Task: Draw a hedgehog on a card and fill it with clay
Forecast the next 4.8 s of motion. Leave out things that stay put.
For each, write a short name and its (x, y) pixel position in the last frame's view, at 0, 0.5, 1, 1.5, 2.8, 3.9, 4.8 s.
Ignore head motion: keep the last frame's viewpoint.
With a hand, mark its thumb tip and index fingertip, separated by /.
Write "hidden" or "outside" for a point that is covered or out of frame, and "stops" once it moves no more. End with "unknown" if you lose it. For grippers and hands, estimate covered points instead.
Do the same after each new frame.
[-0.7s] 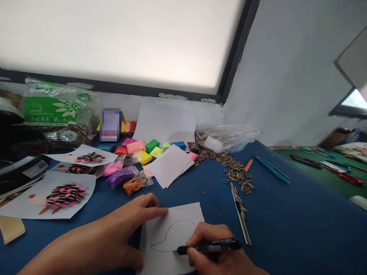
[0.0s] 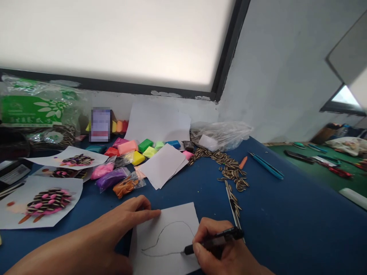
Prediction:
black pen: (212, 241) (219, 228) (220, 222) (221, 221) (213, 251) (202, 230) (193, 229)
white card with hedgehog drawing: (165, 241) (167, 240) (168, 240) (168, 241) (167, 241) (167, 227) (169, 226)
left hand: (115, 266)/(156, 214) (112, 265)/(151, 213) (112, 265)/(151, 213) (113, 263)/(152, 212) (132, 266)/(159, 208) (147, 200)/(150, 199) (139, 251)/(164, 211)
right hand: (193, 249)/(200, 256) (202, 235)/(210, 240) (203, 229)/(212, 235) (203, 227)/(213, 234) (193, 261)/(198, 269) (176, 238)/(181, 238) (174, 226)/(173, 229)

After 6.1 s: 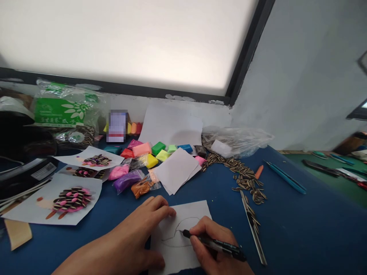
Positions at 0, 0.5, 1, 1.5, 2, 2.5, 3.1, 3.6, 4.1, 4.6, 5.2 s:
black pen: (213, 244) (213, 245) (214, 246) (215, 250) (225, 253) (225, 255) (224, 255) (224, 252) (224, 254) (230, 249) (231, 245)
left hand: (150, 260)/(175, 221) (151, 261)/(176, 220) (151, 259)/(177, 220) (148, 260)/(175, 220) (152, 259)/(176, 219) (158, 262)/(179, 223) stops
right hand: (191, 237)/(193, 242) (191, 237)/(193, 243) (193, 239)/(194, 247) (194, 244)/(198, 254) (201, 246)/(205, 257) (201, 247)/(203, 259) (200, 251)/(205, 261) (202, 245)/(204, 255) (200, 250)/(206, 259) (205, 245)/(213, 255) (210, 241)/(213, 252)

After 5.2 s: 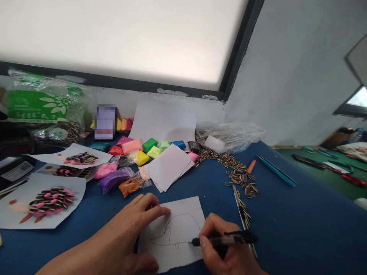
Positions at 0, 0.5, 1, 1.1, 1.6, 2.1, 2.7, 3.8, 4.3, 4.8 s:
black pen: (222, 240) (225, 238) (224, 238) (226, 235) (225, 235) (225, 233) (223, 233) (215, 249) stops
left hand: (147, 261)/(171, 214) (147, 261)/(170, 214) (146, 261)/(170, 215) (146, 260)/(170, 214) (146, 258)/(171, 214) (146, 260)/(170, 215) (159, 256)/(173, 211) (143, 258)/(170, 216) (144, 258)/(170, 215) (147, 262)/(171, 216)
right hand: (201, 236)/(205, 248) (203, 235)/(208, 246) (202, 236)/(209, 247) (203, 235)/(210, 246) (202, 234)/(211, 245) (200, 235)/(211, 244) (201, 237)/(209, 245) (192, 247)/(194, 256) (191, 247)/(193, 255) (191, 249)/(195, 258)

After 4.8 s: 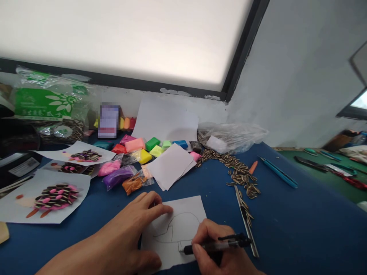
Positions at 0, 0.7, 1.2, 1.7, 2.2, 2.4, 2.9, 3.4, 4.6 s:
black pen: (216, 245) (217, 243) (228, 233) (226, 217) (222, 211) (223, 208) (223, 209) (224, 213) (223, 204)
left hand: (149, 259)/(173, 214) (147, 257)/(172, 213) (145, 260)/(170, 210) (153, 206)/(162, 204) (151, 206)/(158, 204) (149, 210)/(155, 207) (154, 205)/(153, 210) (149, 216)/(154, 208) (149, 204)/(152, 207)
right hand: (194, 247)/(197, 256) (197, 242)/(198, 253) (207, 220)/(199, 218) (226, 212)/(203, 196) (230, 206)/(207, 194) (233, 206)/(209, 191) (233, 208)/(209, 194) (231, 207)/(210, 194) (220, 202)/(219, 216)

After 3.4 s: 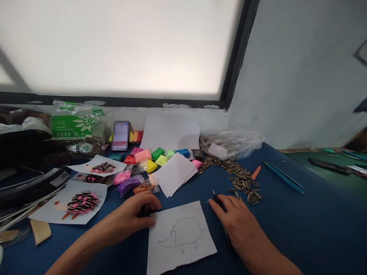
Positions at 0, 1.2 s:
black pen: (223, 218) (221, 209)
left hand: (154, 220)/(159, 212) (154, 209)/(157, 212)
right hand: (230, 213)/(210, 200) (218, 207)/(218, 221)

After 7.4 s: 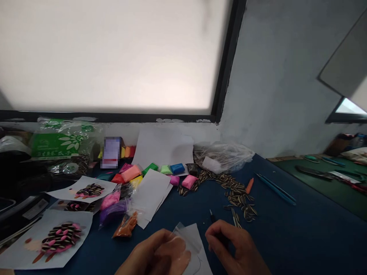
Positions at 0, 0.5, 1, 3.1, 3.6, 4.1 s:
right hand: (209, 232)/(209, 251) (178, 245)/(184, 260) (183, 250)/(187, 245) (186, 264)/(182, 268) (182, 259)/(177, 264) (179, 266)/(176, 272)

